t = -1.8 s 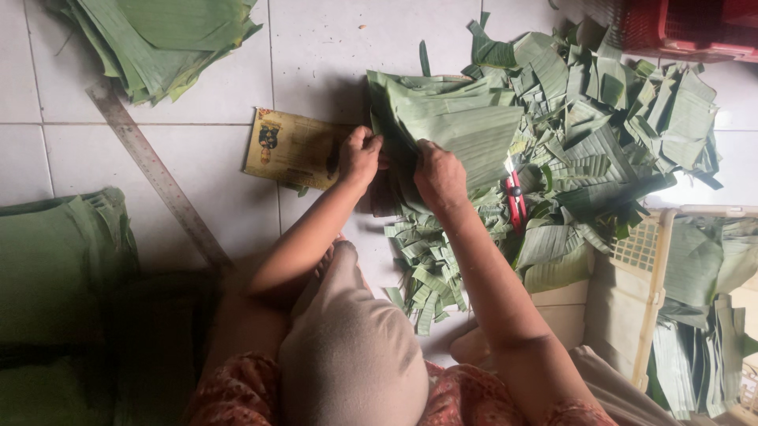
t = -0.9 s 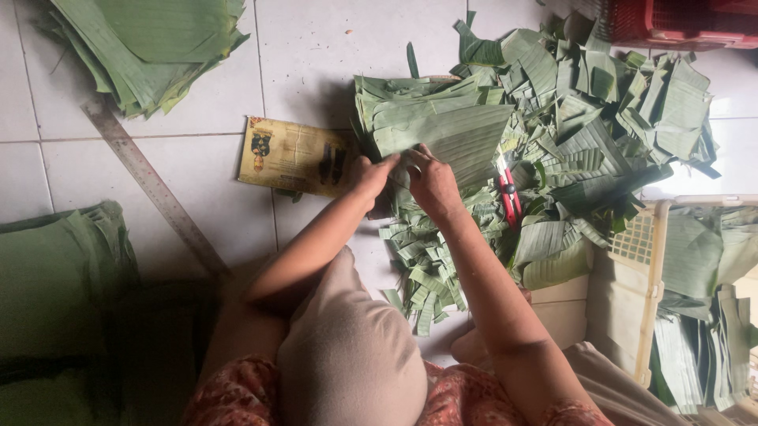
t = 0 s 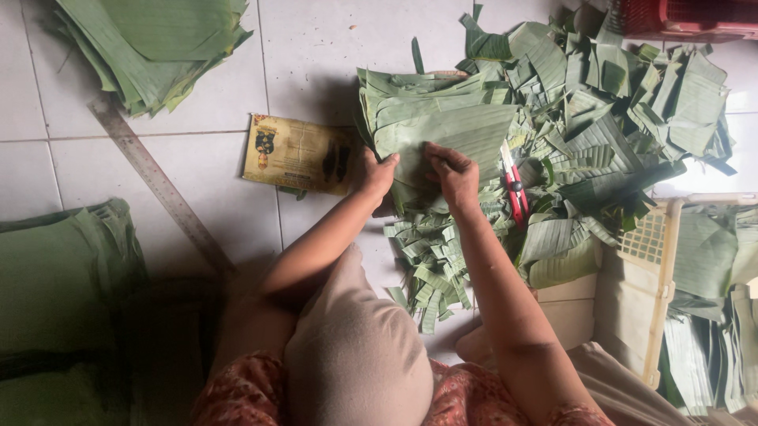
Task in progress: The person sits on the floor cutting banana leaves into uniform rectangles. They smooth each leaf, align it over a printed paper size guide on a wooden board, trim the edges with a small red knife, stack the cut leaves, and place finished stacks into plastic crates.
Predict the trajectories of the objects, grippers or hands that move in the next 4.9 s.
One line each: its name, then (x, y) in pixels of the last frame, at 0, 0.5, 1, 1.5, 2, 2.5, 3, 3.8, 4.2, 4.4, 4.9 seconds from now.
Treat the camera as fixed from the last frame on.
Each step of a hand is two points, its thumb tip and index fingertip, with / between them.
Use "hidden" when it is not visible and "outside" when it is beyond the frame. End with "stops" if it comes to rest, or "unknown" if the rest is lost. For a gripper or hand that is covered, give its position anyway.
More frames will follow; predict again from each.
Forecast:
yellow printed paper size guide: (301, 155) (301, 155) (311, 157) (293, 178) (391, 126) (421, 139) (411, 142) stops
small red utility knife: (514, 186) (514, 186) (514, 186) (514, 186) (514, 186) (514, 186) (514, 186) (500, 181) (522, 158) (464, 131) (451, 119)
stack of banana leaf sheets: (432, 133) (419, 136) (420, 143) (420, 143) (420, 143) (405, 146) (395, 146) stops
left hand: (398, 153)/(380, 144) (383, 157)/(367, 150) (306, 173)/(251, 140) (275, 168)/(258, 160) (293, 121)/(286, 123) (377, 158)/(356, 150) (366, 154)/(323, 123) (409, 186)/(417, 127) stops
right hand: (433, 158)/(429, 146) (423, 161)/(420, 150) (375, 156)/(369, 147) (290, 183)/(301, 135) (403, 141)/(436, 105) (432, 146)/(456, 126) (422, 150)/(446, 119) (497, 198)/(511, 188) (495, 170)/(515, 166) (451, 148)/(460, 144) (429, 127)/(448, 132)

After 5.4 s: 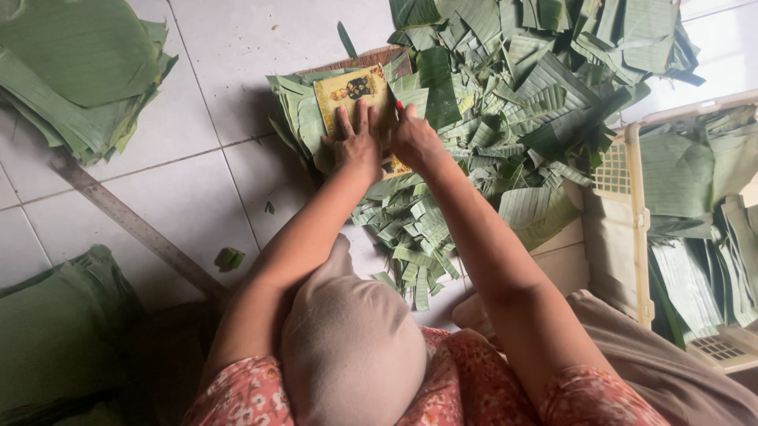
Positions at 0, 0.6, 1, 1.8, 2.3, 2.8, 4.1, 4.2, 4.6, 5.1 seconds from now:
small red utility knife: (399, 106) (431, 215) (399, 96) (431, 217) (396, 92) (430, 215) (430, 106) (411, 114) (437, 113) (427, 182)
left hand: (377, 171)/(371, 107) (379, 172)/(372, 103) (373, 167)/(372, 107) (383, 172)/(373, 104) (374, 172)/(377, 122) (380, 173)/(373, 105) stops
right hand: (389, 119)/(401, 115) (426, 223)/(437, 218) (388, 112)/(396, 105) (427, 224)/(437, 216) (374, 110)/(387, 94) (425, 222)/(435, 215) (422, 121)/(431, 121) (412, 120)/(422, 119) (426, 125)/(436, 125) (424, 190)/(433, 183)

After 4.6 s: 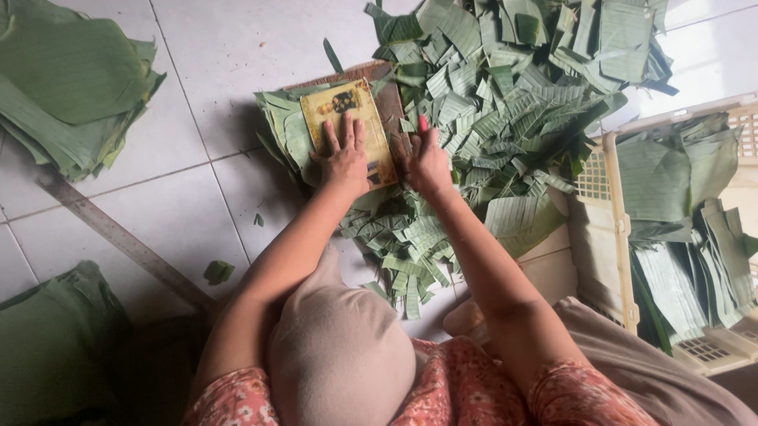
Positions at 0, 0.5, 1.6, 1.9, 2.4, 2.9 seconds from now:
yellow printed paper size guide: (348, 137) (349, 138) (359, 138) (369, 144) (379, 146) (381, 145)
small red utility knife: (423, 124) (415, 192) (462, 142) stops
left hand: (368, 185)/(357, 120) (368, 182)/(359, 119) (372, 154)/(367, 122) (383, 168)/(376, 138) (393, 174)/(380, 154) (393, 173)/(382, 154)
right hand: (413, 136)/(423, 136) (414, 200)/(423, 192) (430, 84)/(444, 58) (297, 104)/(311, 84) (267, 127)/(303, 113) (273, 126)/(294, 99)

